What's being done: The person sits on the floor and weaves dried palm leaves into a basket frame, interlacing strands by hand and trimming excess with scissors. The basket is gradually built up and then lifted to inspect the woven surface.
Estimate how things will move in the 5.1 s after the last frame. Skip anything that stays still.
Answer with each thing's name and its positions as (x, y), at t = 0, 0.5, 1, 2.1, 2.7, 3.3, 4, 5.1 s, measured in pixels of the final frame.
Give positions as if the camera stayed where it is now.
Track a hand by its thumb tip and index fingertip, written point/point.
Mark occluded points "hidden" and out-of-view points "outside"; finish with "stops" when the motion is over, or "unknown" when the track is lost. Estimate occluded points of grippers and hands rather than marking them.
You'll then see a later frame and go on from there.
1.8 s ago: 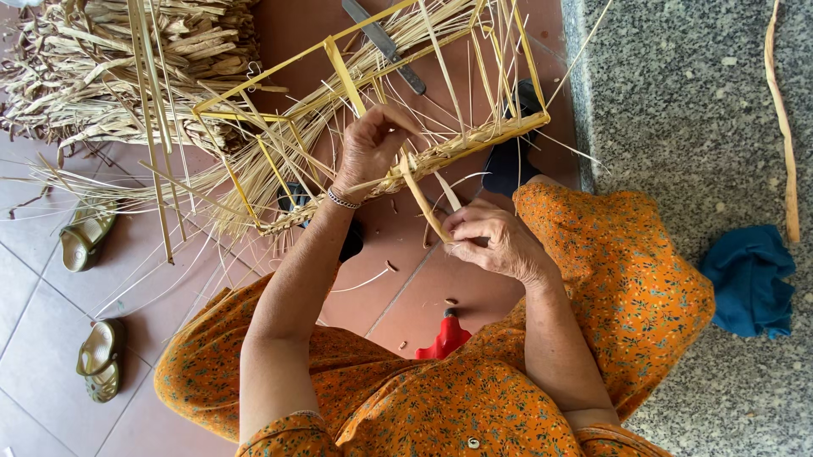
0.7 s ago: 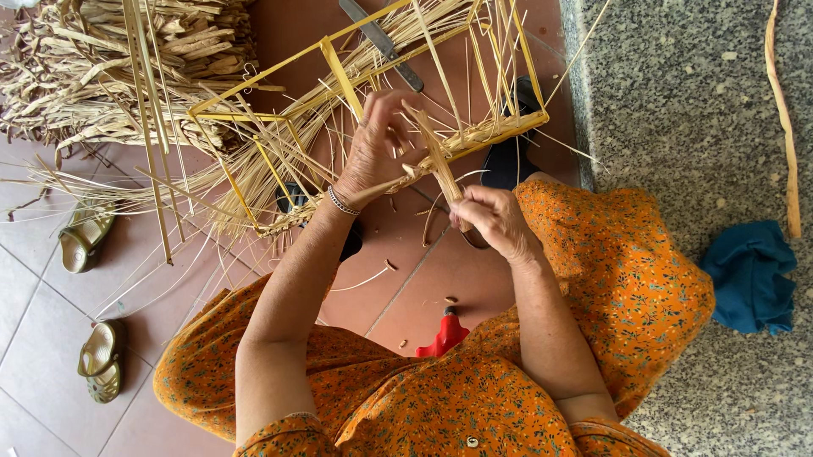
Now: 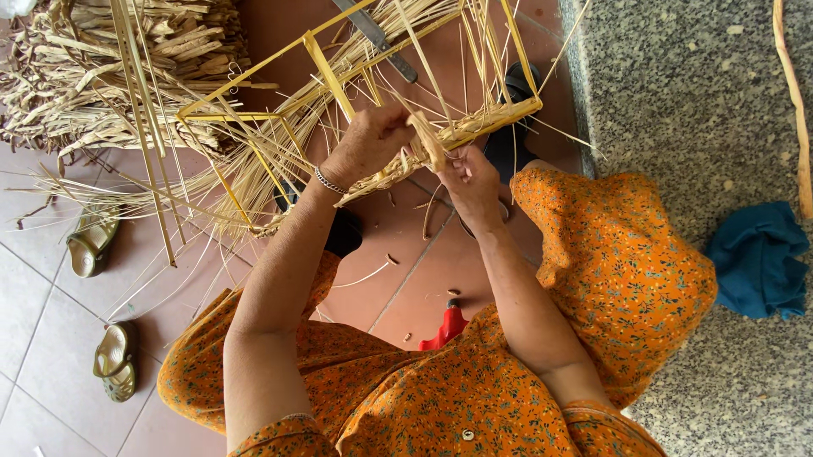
flat dried leaf weaving strip: (427, 137) (436, 139) (420, 144) (442, 167) (519, 201) (436, 146) (408, 128) (421, 146)
left hand: (411, 131)/(415, 123) (432, 149)/(434, 134) (427, 149)/(431, 131) (425, 163)/(418, 150) (404, 161)/(417, 127) (391, 179)/(410, 124) (418, 96)/(430, 104) (423, 135)/(441, 120)
right hand: (437, 160)/(444, 157) (434, 159)/(445, 153) (441, 159)/(438, 160) (442, 180)/(446, 173) (495, 191)/(489, 172) (454, 183)/(458, 189) (453, 149)/(459, 146) (457, 149)/(461, 143)

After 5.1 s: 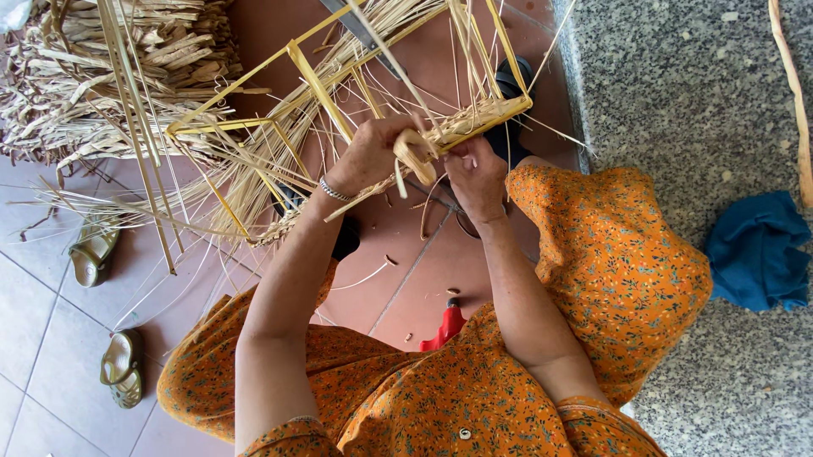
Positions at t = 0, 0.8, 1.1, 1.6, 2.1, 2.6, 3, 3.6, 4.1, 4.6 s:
flat dried leaf weaving strip: (412, 152) (457, 174) (447, 158) (446, 151) (466, 216) (431, 156) (425, 151) (408, 122) (412, 124) (430, 151)
left hand: (412, 143)/(429, 127) (424, 156)/(415, 137) (429, 152)/(422, 141) (421, 133)/(411, 139) (404, 167)/(426, 142) (371, 128)/(397, 130) (418, 147)/(428, 129) (433, 139)/(424, 127) (434, 141)/(430, 123) (398, 185)/(404, 131)
right hand: (448, 153)/(452, 147) (468, 198)/(478, 188) (444, 168)/(444, 161) (452, 147)/(466, 155) (468, 170)/(456, 148) (444, 176)/(451, 190) (448, 146)/(443, 168) (437, 148)/(448, 147) (436, 153)/(445, 146) (450, 145)/(453, 137)

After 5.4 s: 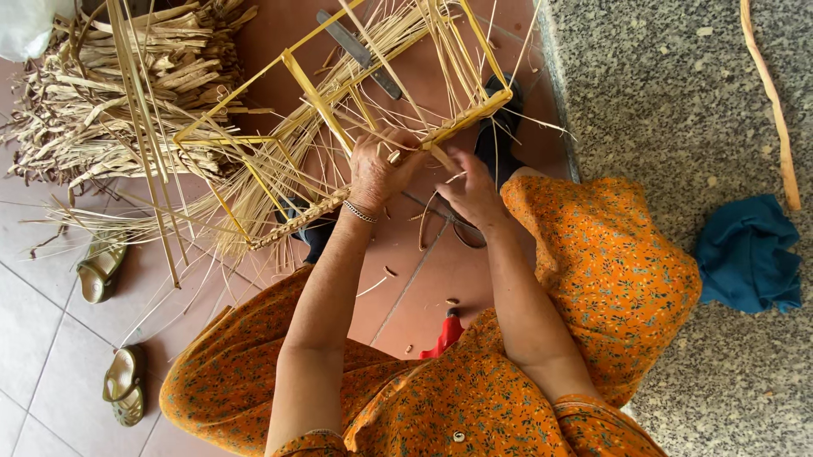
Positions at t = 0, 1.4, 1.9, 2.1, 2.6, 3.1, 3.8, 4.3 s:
flat dried leaf weaving strip: (446, 161) (423, 143) (418, 128) (418, 125) (422, 128) (423, 125) (431, 122) (460, 147)
left hand: (426, 153)/(416, 143) (372, 169)/(391, 120) (409, 113)/(413, 103) (424, 115)/(428, 92) (441, 133)/(430, 119) (447, 129)/(450, 118) (430, 160)/(411, 115) (430, 136)/(422, 117)
right hand: (444, 186)/(457, 157) (430, 154)/(446, 175) (461, 137)/(459, 143) (451, 145)/(462, 140) (449, 141)/(461, 138) (447, 144)/(455, 137) (452, 145)/(452, 139) (466, 163)/(474, 143)

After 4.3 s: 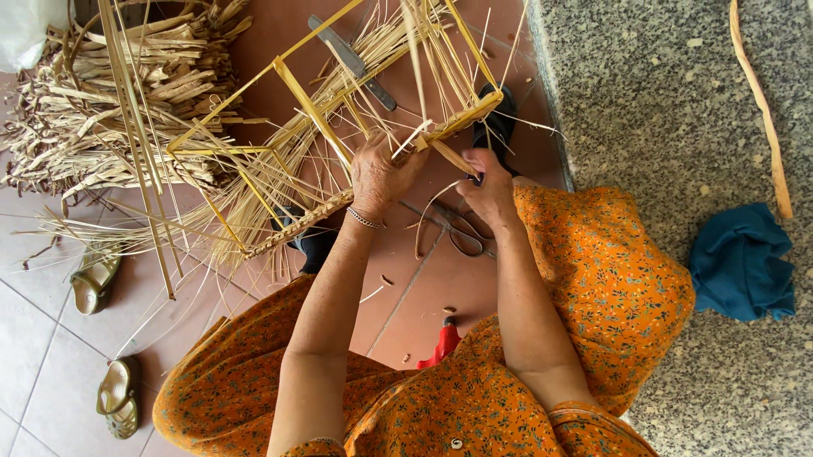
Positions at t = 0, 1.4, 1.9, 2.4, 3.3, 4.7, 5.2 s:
yellow wire basket frame with partly woven side: (343, 122) (339, 147) (328, 172) (328, 174) (333, 159) stops
flat dried leaf weaving strip: (455, 160) (448, 203) (457, 277) (467, 224) (426, 190) (413, 187) (423, 201)
left hand: (425, 151)/(417, 133) (421, 188)/(422, 175) (416, 223)/(416, 204) (378, 245)/(385, 170) (421, 176)/(423, 170) (417, 196)/(421, 175) (408, 231)/(414, 184)
right hand: (461, 175)/(469, 156) (456, 217)/(468, 220) (444, 265)/(449, 256) (456, 247)/(449, 244) (462, 189)/(439, 198) (428, 201)/(434, 197) (439, 206)/(443, 202)

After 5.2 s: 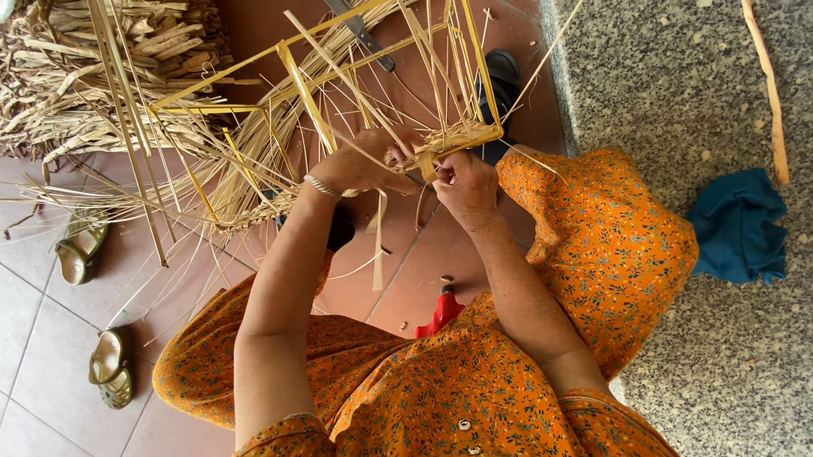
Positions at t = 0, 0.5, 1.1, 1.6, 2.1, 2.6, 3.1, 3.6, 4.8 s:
yellow wire basket frame with partly woven side: (337, 118) (339, 116) (336, 117) (343, 120) (335, 121) (337, 113) (355, 114) (347, 121) (341, 123)
flat dried leaf weaving strip: (427, 164) (453, 169) (448, 174) (441, 171) (436, 153) (450, 133) (461, 127) (447, 137) (421, 141)
left hand: (412, 192)/(418, 145) (428, 170)/(424, 148) (425, 167)/(424, 154) (429, 171)/(431, 153) (391, 161)/(418, 125) (205, 290)/(194, 277) (213, 336)/(192, 325) (347, 328)/(336, 315) (422, 140)/(430, 127)
right hand: (443, 170)/(447, 164) (472, 188)/(481, 178) (461, 176)/(463, 171) (454, 178)/(460, 191) (438, 157)/(453, 179) (464, 141)/(465, 148) (475, 131)/(479, 147) (461, 144)/(464, 156) (460, 176)/(462, 174)

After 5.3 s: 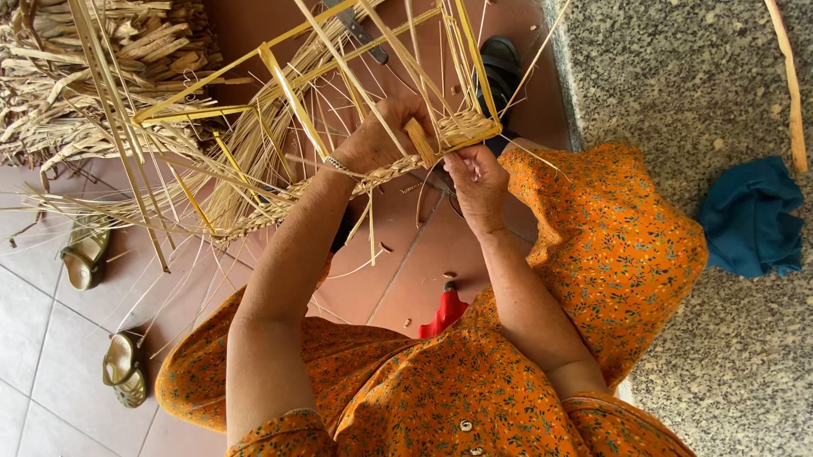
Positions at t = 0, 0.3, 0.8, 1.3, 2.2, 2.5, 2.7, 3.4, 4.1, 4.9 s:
flat dried leaf weaving strip: (419, 141) (435, 139) (432, 149) (441, 148) (448, 155) (453, 158) (448, 169) (442, 149) (430, 143) (437, 144)
left hand: (433, 147)/(426, 136) (441, 141)/(435, 126) (435, 150)/(438, 138) (418, 194)/(423, 135) (436, 149)/(432, 144) (429, 140)/(426, 139) (429, 139)/(427, 137) (387, 172)/(411, 135) (435, 149)/(438, 131) (438, 145)/(442, 130)
right hand: (448, 157)/(451, 155) (447, 155)/(455, 154) (443, 164)/(449, 162) (448, 176)/(453, 174) (447, 160)/(460, 158) (455, 166)/(470, 167) (452, 180)/(460, 181) (451, 156)/(459, 174) (447, 156)/(457, 157) (441, 160)/(449, 157)

